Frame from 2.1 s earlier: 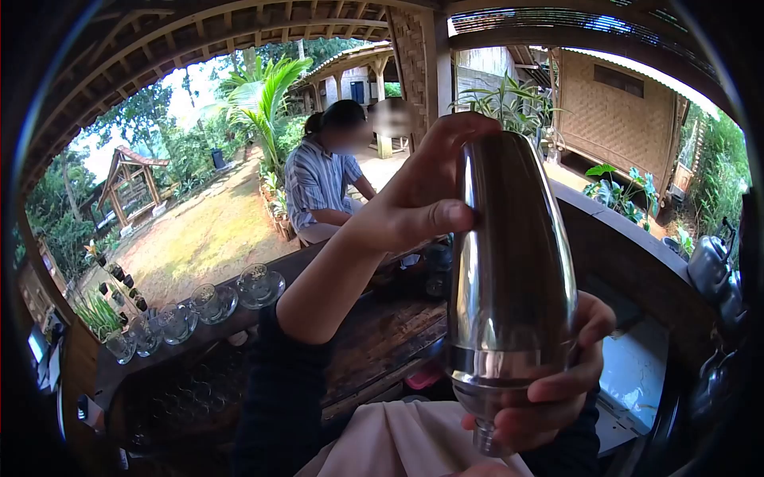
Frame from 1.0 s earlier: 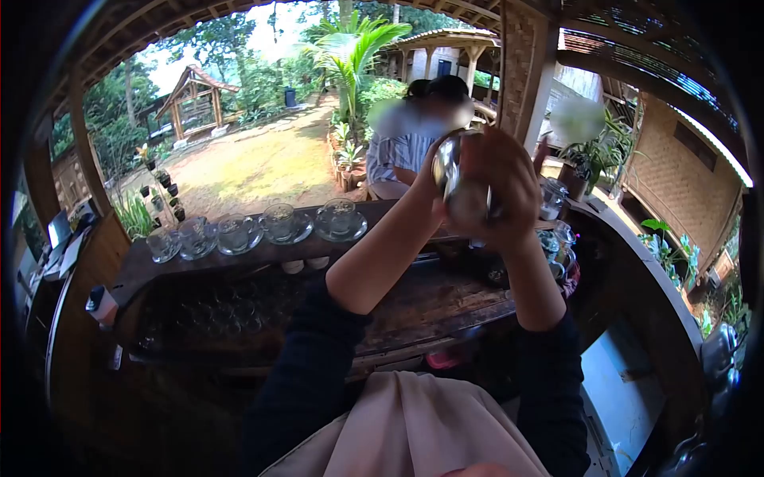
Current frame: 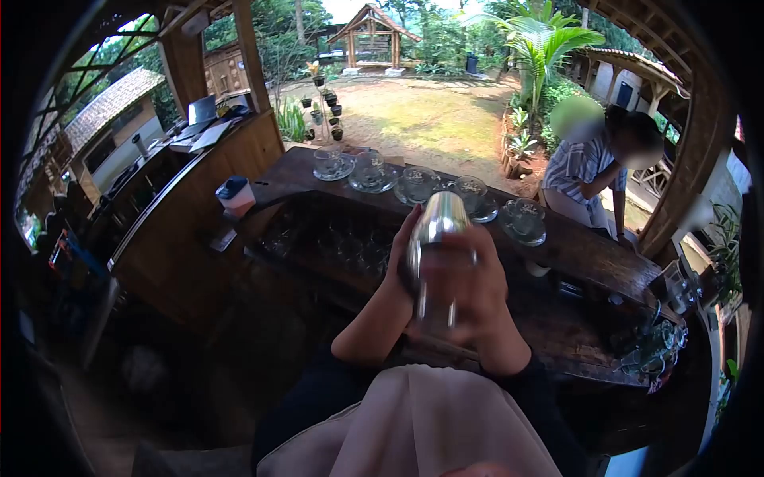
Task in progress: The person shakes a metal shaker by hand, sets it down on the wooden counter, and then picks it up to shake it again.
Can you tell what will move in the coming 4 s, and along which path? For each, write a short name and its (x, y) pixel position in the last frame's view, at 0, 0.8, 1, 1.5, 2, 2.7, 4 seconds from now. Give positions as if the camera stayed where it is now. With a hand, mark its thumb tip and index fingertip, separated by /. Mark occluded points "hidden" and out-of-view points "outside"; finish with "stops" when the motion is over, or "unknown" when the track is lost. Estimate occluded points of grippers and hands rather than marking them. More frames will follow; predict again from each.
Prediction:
stainless steel cocktail shaker: (439, 250) (360, 282) (368, 286) (372, 293) (382, 304) (366, 246) (495, 306)
left hand: (406, 221)/(440, 214) (328, 238)/(363, 227) (340, 238)/(385, 226) (331, 241)/(368, 228) (325, 246)/(381, 226) (344, 236)/(360, 226) (422, 196)/(472, 178)
right hand: (422, 308)/(428, 278) (356, 350)/(349, 348) (358, 350)/(351, 352) (381, 352)/(364, 350) (389, 364)/(385, 371) (359, 283)/(365, 239) (488, 374)/(498, 383)

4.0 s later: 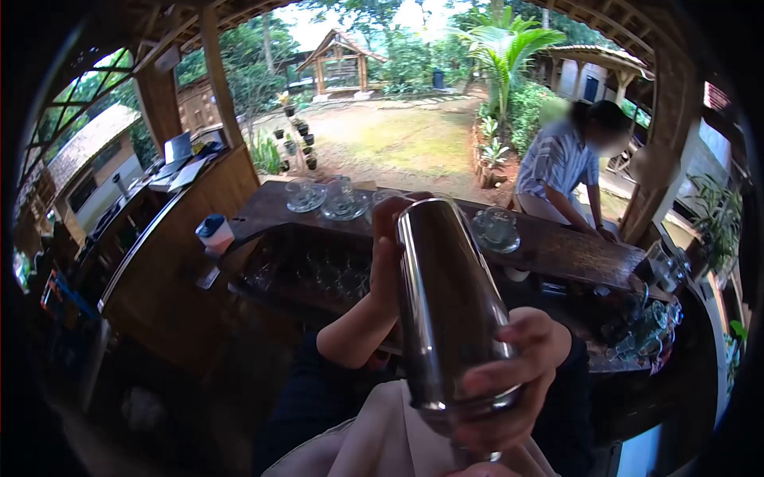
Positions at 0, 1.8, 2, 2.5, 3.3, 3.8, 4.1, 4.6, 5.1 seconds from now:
stainless steel cocktail shaker: (454, 316) (717, 236) (723, 340) (716, 323) (720, 240) (691, 227) (653, 344) (537, 330) (437, 330)
left hand: (377, 221)/(424, 197) (700, 191)/(705, 206) unknown

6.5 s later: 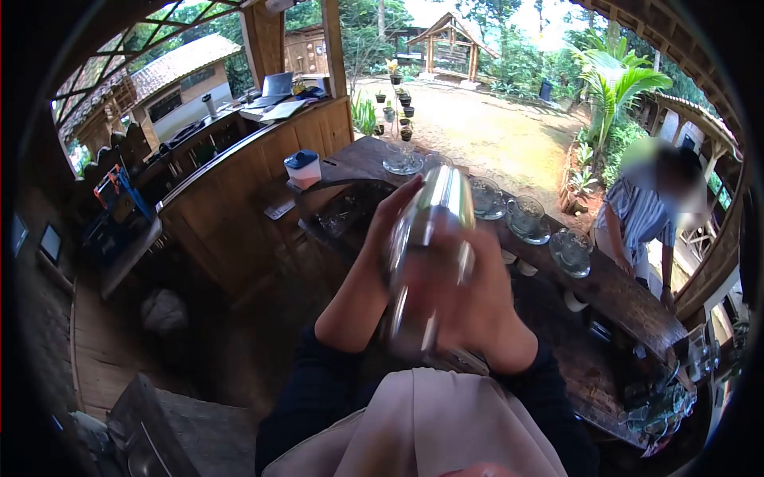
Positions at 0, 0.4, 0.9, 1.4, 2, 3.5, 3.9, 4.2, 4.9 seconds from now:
stainless steel cocktail shaker: (430, 244) (433, 220) (431, 232) (432, 240) (432, 214) (434, 208) (465, 204) (471, 219) (677, 241)
left hand: (409, 184)/(446, 184) (428, 212)/(439, 204) (407, 209)/(439, 207) (428, 224)/(446, 225) (410, 206)/(431, 203) (413, 202)/(426, 203) (440, 191)/(462, 190) (456, 168)/(487, 165) (673, 173)/(689, 191)
right hand: (417, 304)/(418, 282) (424, 248)/(432, 215) (431, 266)/(437, 235) (432, 274)/(440, 234) (415, 240)/(427, 205) (416, 224)/(441, 193) (451, 219)/(477, 185) (441, 273)/(445, 241) (673, 268)/(711, 239)

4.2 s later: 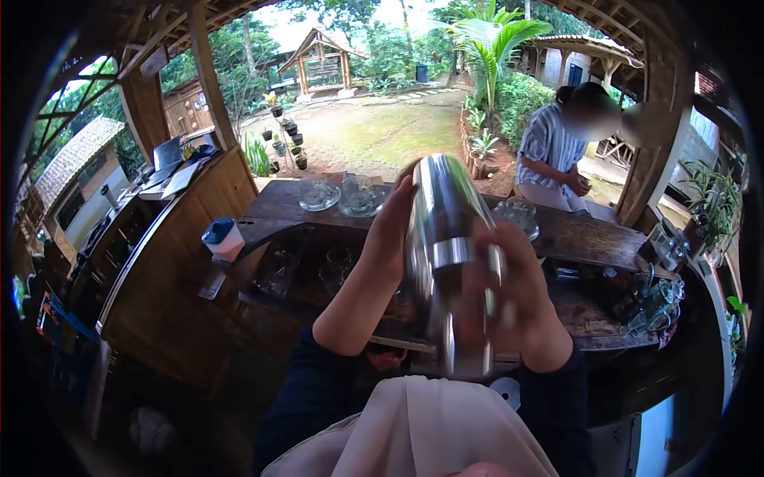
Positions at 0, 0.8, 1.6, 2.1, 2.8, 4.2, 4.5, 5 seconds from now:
stainless steel cocktail shaker: (450, 247) (635, 187) (722, 290) (725, 307) (726, 242) (728, 279) (726, 253) (728, 243)
left hand: (405, 194)/(433, 179) (611, 127)/(626, 134) (729, 215)/(736, 199) unknown
right hand: (449, 316)/(453, 289) (644, 215)/(673, 182) (695, 325)/(707, 333) (704, 315)/(734, 286) unknown

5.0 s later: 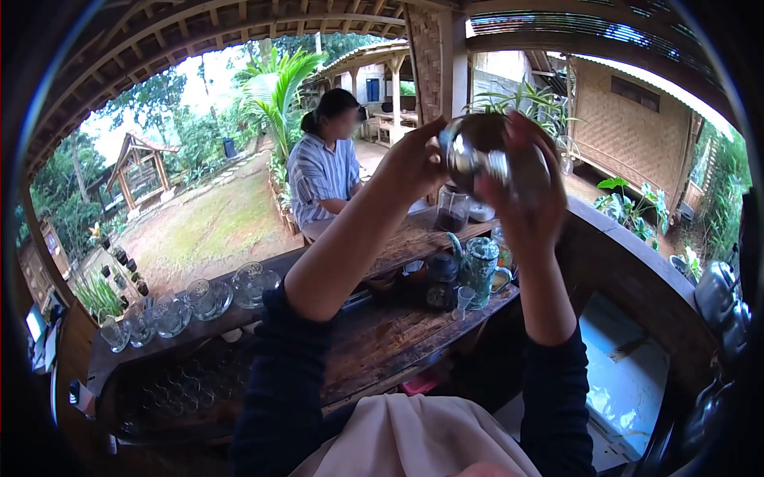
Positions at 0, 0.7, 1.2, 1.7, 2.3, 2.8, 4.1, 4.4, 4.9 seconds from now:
stainless steel cocktail shaker: (486, 155) (450, 274) (329, 325) (169, 402) (123, 445) (97, 456) (127, 372) (130, 428) (114, 441)
left hand: (441, 126)/(455, 121) (418, 163)/(442, 117) (277, 195)/(322, 191) (118, 336)/(128, 289) (87, 392)/(89, 352) unknown
right hand: (473, 176)/(515, 124) (418, 348)/(452, 368) (333, 389)/(320, 418) (226, 468)/outside outside unknown

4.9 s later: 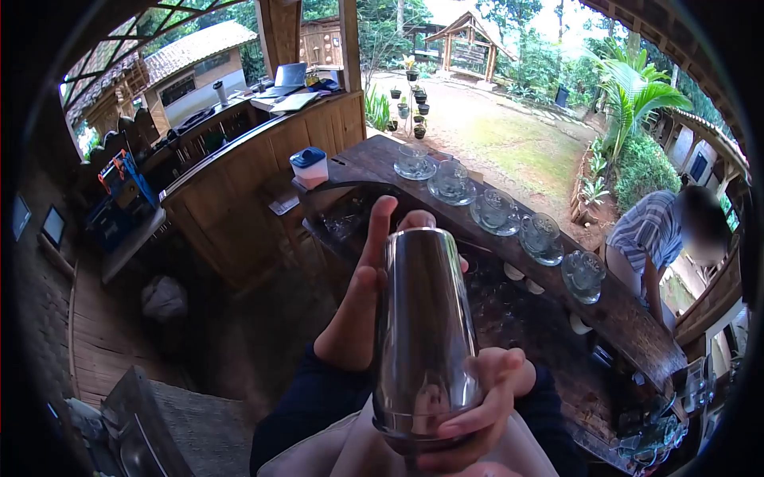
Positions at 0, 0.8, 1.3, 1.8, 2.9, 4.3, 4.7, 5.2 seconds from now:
stainless steel cocktail shaker: (425, 340) (381, 262) (348, 276) (390, 251) (642, 269) hidden hidden hidden
left hand: (347, 251)/(415, 203) (356, 226)/(390, 222) (319, 258)/(348, 243) (365, 233)/(392, 226) (610, 214)/(631, 227) unknown
right hand: (407, 383)/(414, 417) (368, 311)/(370, 269) (341, 324)/(342, 278) (381, 299)/(392, 256) (629, 301)/(665, 268) unknown

